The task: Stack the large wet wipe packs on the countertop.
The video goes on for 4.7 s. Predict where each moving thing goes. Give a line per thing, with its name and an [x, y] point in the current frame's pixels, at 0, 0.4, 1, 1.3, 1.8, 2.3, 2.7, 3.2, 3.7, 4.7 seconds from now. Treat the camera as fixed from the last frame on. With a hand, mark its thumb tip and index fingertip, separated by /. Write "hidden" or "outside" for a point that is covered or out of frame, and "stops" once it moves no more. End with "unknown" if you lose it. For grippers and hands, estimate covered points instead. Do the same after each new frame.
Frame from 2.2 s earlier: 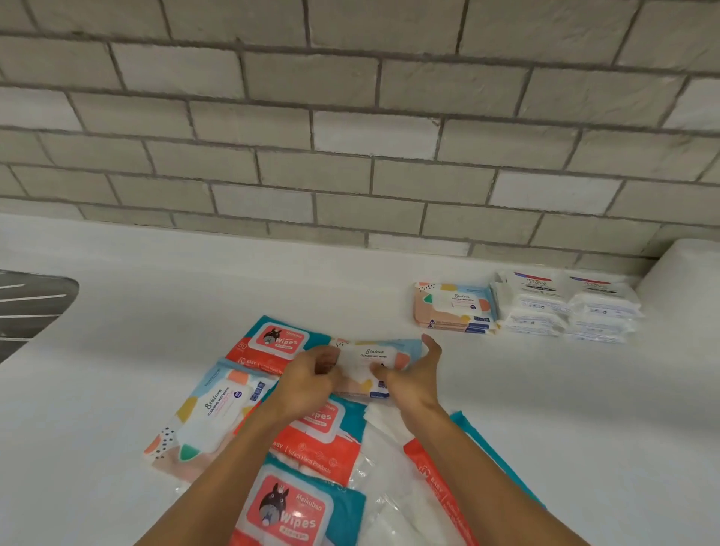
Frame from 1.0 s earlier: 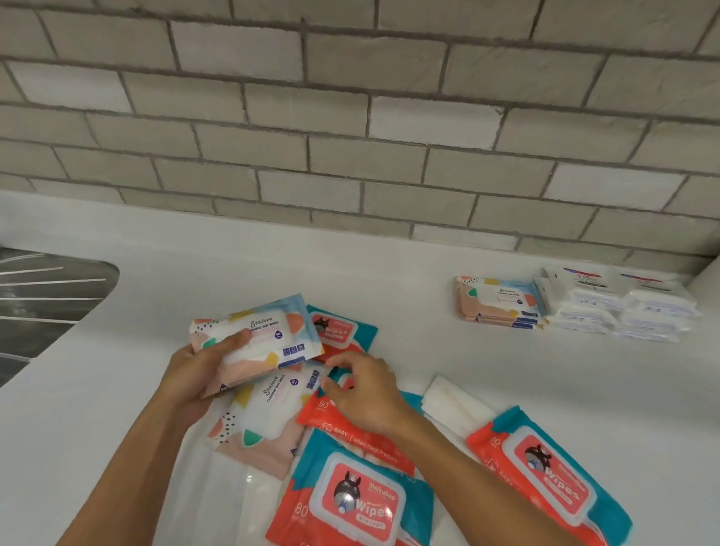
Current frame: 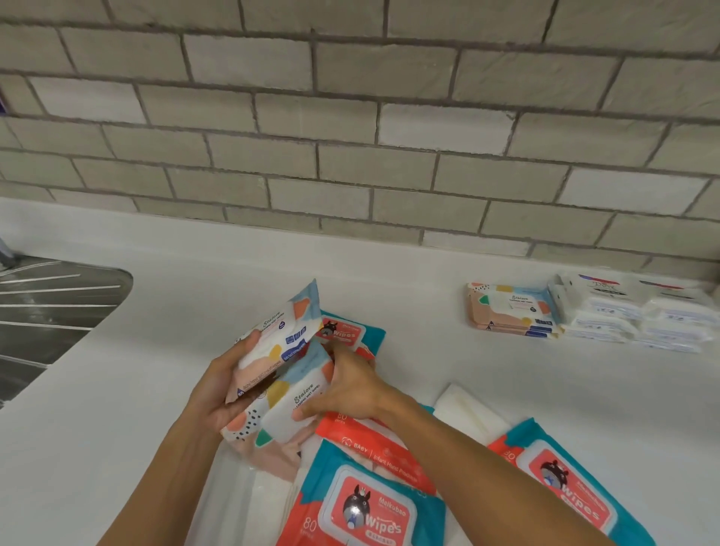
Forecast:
pastel patterned wet wipe pack: [276, 340] [288, 279] [397, 259] [434, 269] [446, 284] [477, 291] [510, 294] [514, 295] stops
pastel patterned wet wipe pack: [281, 408] [326, 360] [495, 286] [512, 289] [506, 299] [533, 302] hidden hidden hidden hidden
left hand: [270, 334]/[282, 336] [267, 274]/[283, 275] [384, 248]/[386, 249] [426, 256]/[422, 260] [441, 272]/[435, 273] [473, 283]/[470, 278] [514, 290]/[497, 287] [502, 319]/[483, 274] [505, 319]/[492, 280] [520, 372]/[513, 349]
right hand: [291, 413]/[311, 358] [343, 365]/[362, 336] [502, 278]/[528, 273] [517, 279]/[541, 273] [528, 302]/[526, 283] [561, 295]/[549, 276] [525, 323]/[524, 296] [534, 311]/[532, 293] [537, 324]/[534, 290] [579, 380]/[570, 362]

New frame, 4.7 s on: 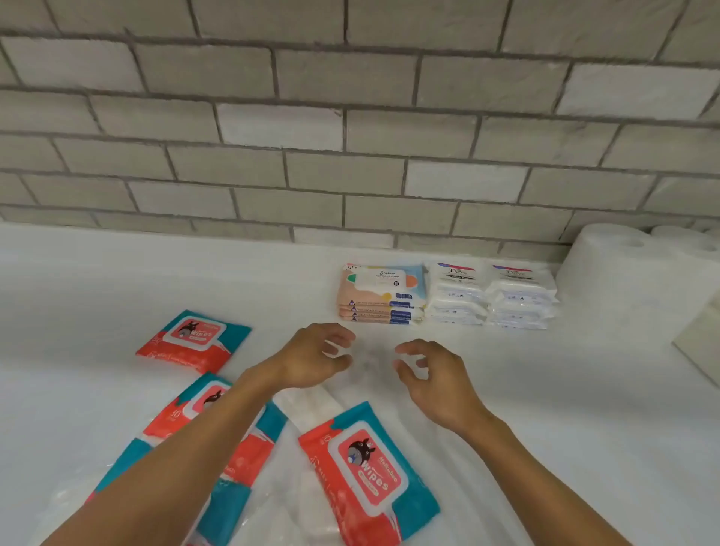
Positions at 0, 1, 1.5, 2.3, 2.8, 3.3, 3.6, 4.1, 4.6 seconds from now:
red and teal wet wipe pack: [368, 471] [347, 458] [234, 396] [202, 366] [198, 351] [192, 314] [202, 291] [212, 290] [272, 286]
red and teal wet wipe pack: [214, 419] [214, 419] [214, 419] [225, 416] [213, 395] [260, 340] [293, 299] [298, 294] [313, 291]
left hand: [352, 357]/[353, 335] [324, 428]/[320, 379] [212, 393]/[224, 369] [177, 354]/[188, 355] [170, 337]/[181, 336] [168, 298]/[180, 306] [184, 274]/[197, 285] [197, 272]/[200, 283] [267, 277]/[264, 275]
right hand: [395, 360]/[394, 345] [358, 438]/[367, 427] [244, 376]/[255, 366] [224, 395]/[275, 384] [205, 374]/[228, 371] [254, 338]/[270, 323] [292, 294]/[308, 282] [313, 288]/[327, 270] [306, 306]/[315, 288]

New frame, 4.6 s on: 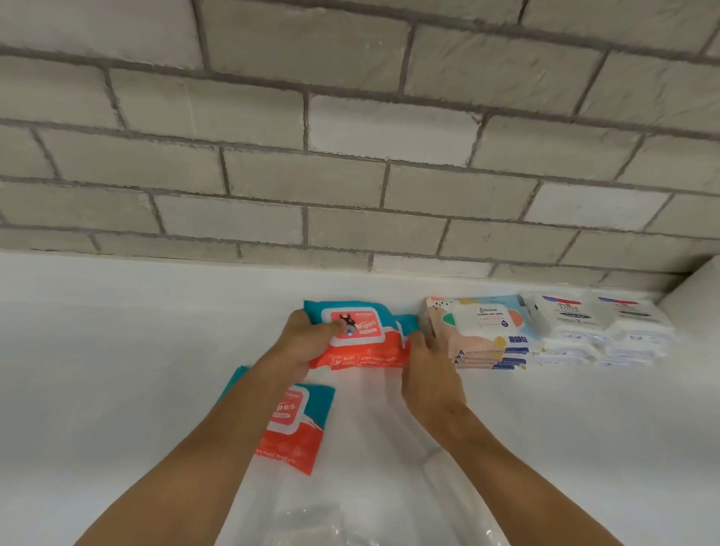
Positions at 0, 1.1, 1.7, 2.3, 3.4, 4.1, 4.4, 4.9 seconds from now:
red and teal wet wipe pack: [353, 332] [386, 330] stops
red and teal wet wipe pack: [403, 335] hidden [388, 359] stops
red and teal wet wipe pack: outside outside outside outside outside [176, 502] [149, 493] [153, 482]
red and teal wet wipe pack: [287, 417] [287, 417] [287, 417] [287, 417] [287, 417] [267, 425] [269, 411] [276, 424]
left hand: [353, 324]/[339, 316] [372, 324]/[352, 315] [322, 343]/[319, 331] [308, 466]/[314, 464] outside [167, 526]/[182, 471] [131, 528]/[158, 462] [114, 541]/[165, 446]
right hand: [402, 357]/[408, 332] [396, 360]/[397, 327] [391, 404]/[386, 392] outside outside [301, 414]/[313, 398] [264, 426]/[309, 376] [261, 430]/[302, 393]

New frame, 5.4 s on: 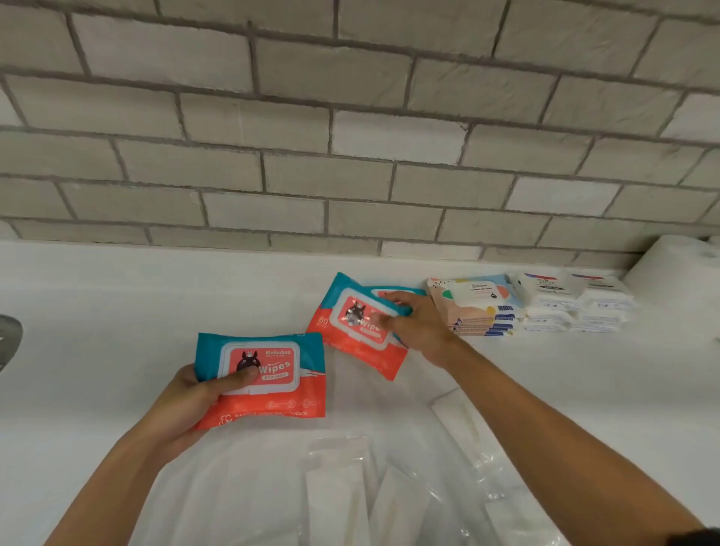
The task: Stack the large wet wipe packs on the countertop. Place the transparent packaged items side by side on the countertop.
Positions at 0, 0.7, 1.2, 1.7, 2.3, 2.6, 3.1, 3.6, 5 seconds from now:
red and teal wet wipe pack: [261, 375] [285, 372] [310, 370] [344, 343] [407, 296] [412, 274] [404, 283] [403, 288] [407, 290]
red and teal wet wipe pack: [362, 323] [400, 301] [390, 300] [392, 295] [398, 306] [400, 311] stops
left hand: [264, 385]/[262, 357] [283, 369]/[280, 357] [314, 367]/[306, 357] [338, 338]/[335, 329] [407, 287]/[397, 278] [406, 272]/[386, 260] [400, 273]/[382, 265] [388, 281]/[371, 275] outside
right hand: [372, 317]/[380, 299] [410, 283]/[407, 273] [392, 293]/[395, 290] [395, 311]/[391, 292] [421, 294]/[439, 281] [428, 271]/[447, 262] [424, 285]/[427, 278] [412, 297]/[408, 281] outside

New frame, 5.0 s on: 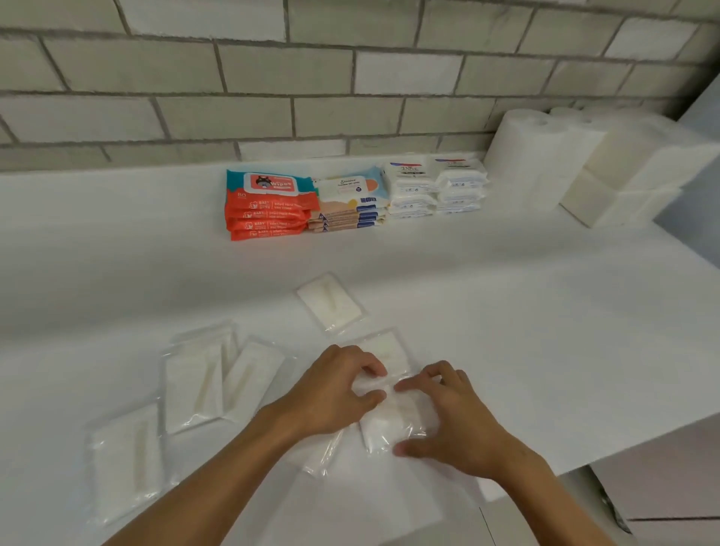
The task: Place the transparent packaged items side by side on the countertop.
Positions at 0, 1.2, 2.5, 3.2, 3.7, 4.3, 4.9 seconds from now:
clear packet with white napkin: [394, 419] [394, 392] [251, 330] [119, 250] [147, 232] [143, 232] [153, 233]
clear packet with white napkin: hidden hidden [351, 325] [193, 229] [191, 226] [200, 224] [200, 224]
left hand: [386, 390]/[388, 370] [392, 419]/[382, 368] [248, 324]/[253, 322] [118, 241]/[95, 228] [149, 227]/[120, 206] [148, 239]/[161, 228] [163, 243]/[166, 224]
right hand: [392, 452]/[392, 386] [420, 380]/[432, 360] [342, 325]/[376, 295] [193, 217]/[202, 182] [198, 217]/[198, 190] [196, 239]/[194, 229] [201, 243]/[192, 227]

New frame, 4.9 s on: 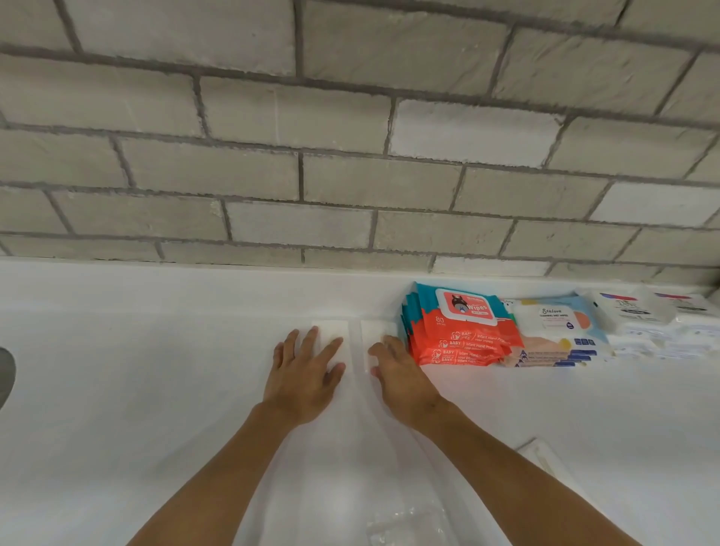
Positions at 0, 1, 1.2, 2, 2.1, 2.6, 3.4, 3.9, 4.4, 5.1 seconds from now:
clear packet with white napkin: [545, 480] [545, 480] [545, 480] [563, 545] outside outside outside [512, 461] [342, 365] [324, 341]
clear packet with white napkin: outside outside outside outside outside outside outside outside [484, 423] [379, 341]
left hand: [340, 362]/[338, 334] [498, 476]/[490, 445] [540, 520]/[530, 483] outside/[603, 538] outside outside outside [535, 476]/[532, 454] [338, 380]/[347, 365] [318, 339]/[293, 314]
right hand: [378, 366]/[367, 342] [579, 471]/[568, 449] [572, 528]/[604, 482] outside/[652, 544] outside outside outside outside/[600, 544] [474, 403]/[479, 387] [384, 345]/[385, 321]

